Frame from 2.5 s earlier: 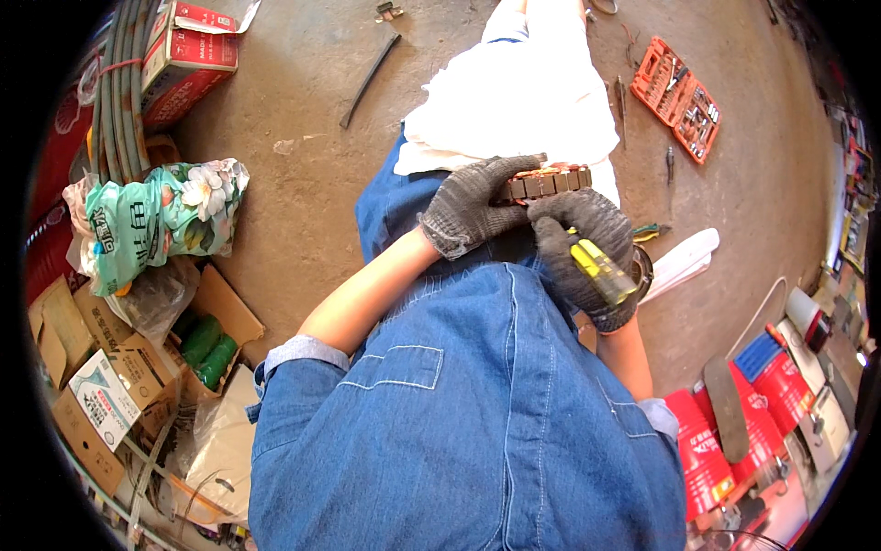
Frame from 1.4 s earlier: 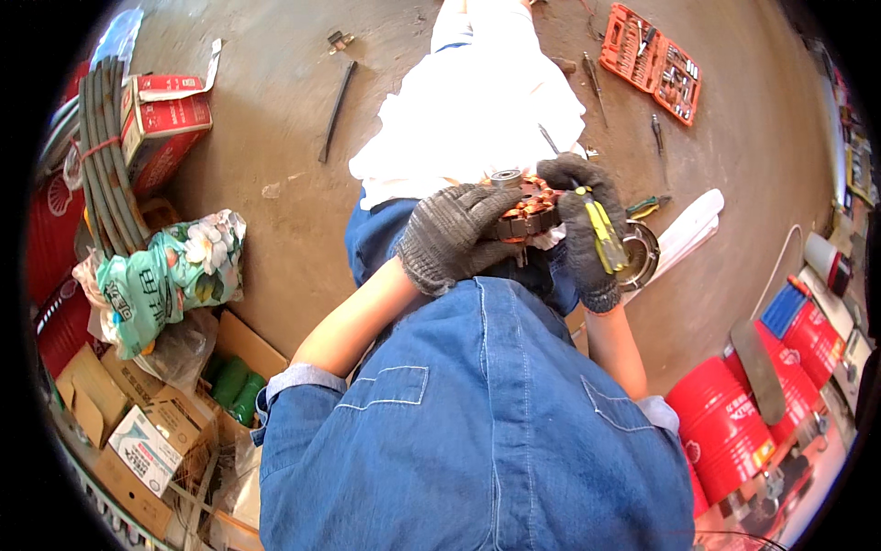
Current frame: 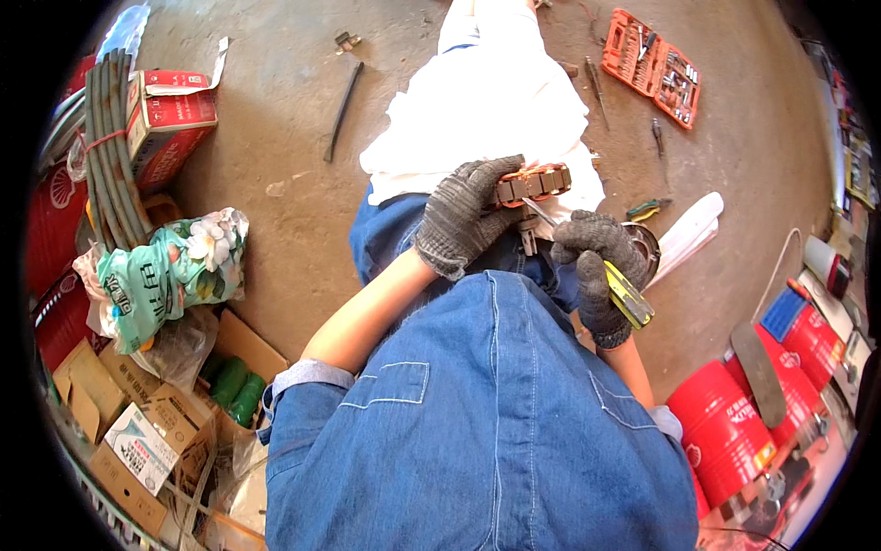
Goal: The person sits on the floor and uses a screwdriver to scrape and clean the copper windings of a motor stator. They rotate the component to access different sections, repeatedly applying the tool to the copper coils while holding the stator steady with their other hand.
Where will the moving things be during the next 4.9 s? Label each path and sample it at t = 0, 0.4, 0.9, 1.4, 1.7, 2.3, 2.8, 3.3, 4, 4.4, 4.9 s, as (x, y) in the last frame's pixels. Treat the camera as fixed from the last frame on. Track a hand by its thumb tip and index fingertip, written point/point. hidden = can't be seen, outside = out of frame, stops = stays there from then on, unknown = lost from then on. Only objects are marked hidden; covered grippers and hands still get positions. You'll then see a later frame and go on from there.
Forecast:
motor stator with copper windings: (529, 186) (533, 197) (528, 210) (530, 205) (530, 205) (528, 208) (530, 209) (534, 225) (530, 200) (530, 204) (526, 212)
yellow and black screwdriver: (599, 269) (591, 269) (610, 157) (549, 129) (535, 135) (541, 131) (533, 147) (500, 149) (554, 119) (523, 126) (508, 150)
left hand: (520, 211)/(517, 160) (525, 232)/(524, 169) (515, 262)/(519, 174) (521, 261)/(511, 167) (524, 254)/(513, 164) (525, 251)/(514, 160) (525, 247)/(517, 160) (530, 260)/(529, 205) (527, 232)/(514, 152) (529, 237)/(517, 159) (525, 245)/(506, 145)
right hand: (580, 257)/(562, 233) (560, 246)/(558, 234) (597, 150)/(576, 141) (524, 81)/(539, 124) (501, 90)/(524, 127) (498, 98)/(523, 134) (496, 108)/(518, 142) (466, 181)/(459, 160) (538, 69)/(539, 115) (487, 91)/(513, 130) (476, 120)/(493, 148)

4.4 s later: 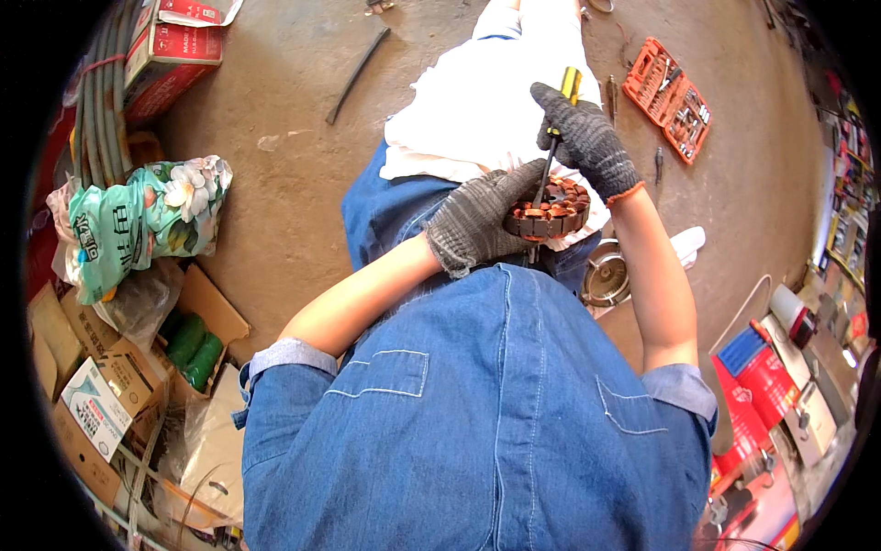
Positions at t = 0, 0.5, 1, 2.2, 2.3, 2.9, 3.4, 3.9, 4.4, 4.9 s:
motor stator with copper windings: (545, 209) (540, 216) (543, 221) (541, 218) (537, 220) (530, 231) (542, 229) (523, 240) (538, 205) (545, 208)
yellow and black screwdriver: (556, 132) (530, 150) (571, 137) (551, 133) (549, 135) (568, 207) (568, 150) (548, 203) (598, 150) (609, 164)
left hand: (537, 240)/(543, 163) (532, 248)/(536, 147) (532, 259)/(551, 168) (541, 253)/(541, 160) (530, 234)/(537, 184) (541, 263)/(559, 190) (543, 269)/(561, 173) (535, 259)/(547, 212) (532, 236)/(538, 169) (537, 239)/(552, 177)
right hand: (531, 89)/(543, 133) (506, 113)/(515, 145) (529, 122)/(546, 155) (532, 152)/(523, 125) (523, 158)/(518, 128) (525, 195)/(538, 203) (537, 134)/(549, 162) (509, 198)/(530, 203) (587, 122)/(573, 154) (610, 137)/(587, 155)

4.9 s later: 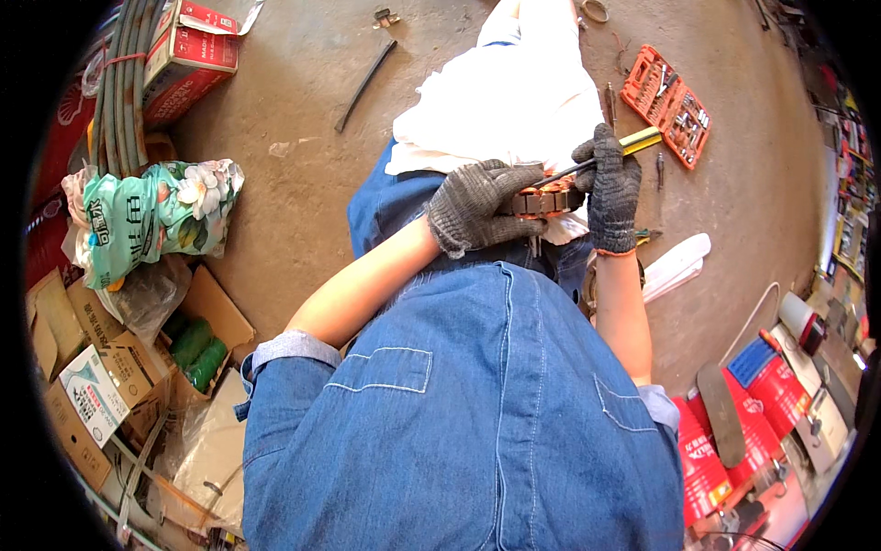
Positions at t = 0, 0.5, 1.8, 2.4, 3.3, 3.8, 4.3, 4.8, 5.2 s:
motor stator with copper windings: (542, 200) (560, 188) (578, 206) (572, 206) (573, 206) (574, 203) (530, 183) (520, 152) (488, 122)
yellow and black screwdriver: (603, 156) (651, 193) (656, 269) (614, 266) (652, 265) (725, 322) (574, 271) (541, 267) (541, 267)
left hand: (536, 232)/(547, 170) (562, 212)/(560, 164) (577, 243)/(589, 187) (567, 241)/(583, 181) (571, 241)/(583, 184) (563, 234)/(583, 182) (524, 205)/(529, 155) (517, 158)/(513, 118) (489, 105)/(488, 72)
right hand: (601, 129)/(582, 149) (668, 174)/(648, 180) (637, 245)/(632, 244) (617, 249)/(599, 251) (632, 237)/(627, 236) (733, 306)/(719, 305) (561, 257)/(566, 259) (531, 268)/(530, 270) (452, 331)/(447, 335)

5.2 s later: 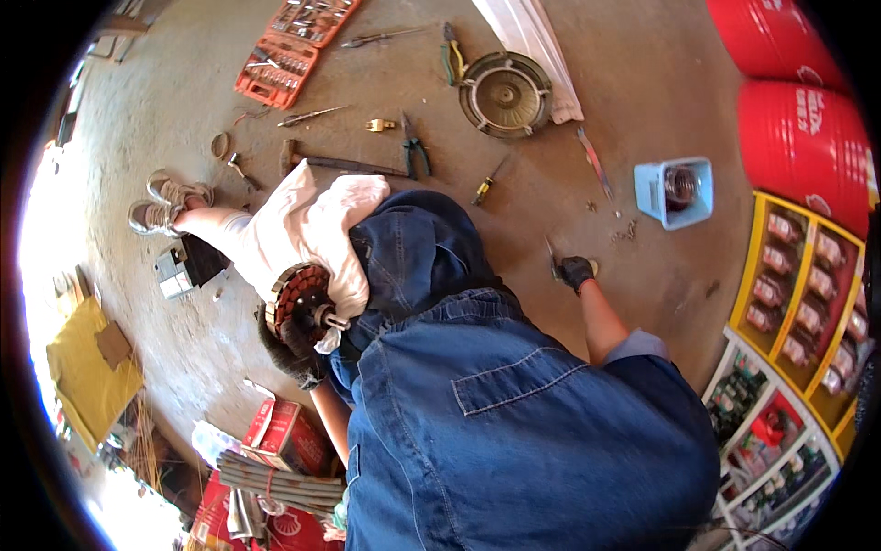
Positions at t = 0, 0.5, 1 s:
motor stator with copper windings: (301, 303) (298, 310) (311, 285)
left hand: (283, 321)/(267, 305) (281, 326)/(265, 319) (324, 301)/(285, 297)
right hand: (557, 267)/(561, 272) (535, 264)/(544, 262) (532, 216)/(538, 216)

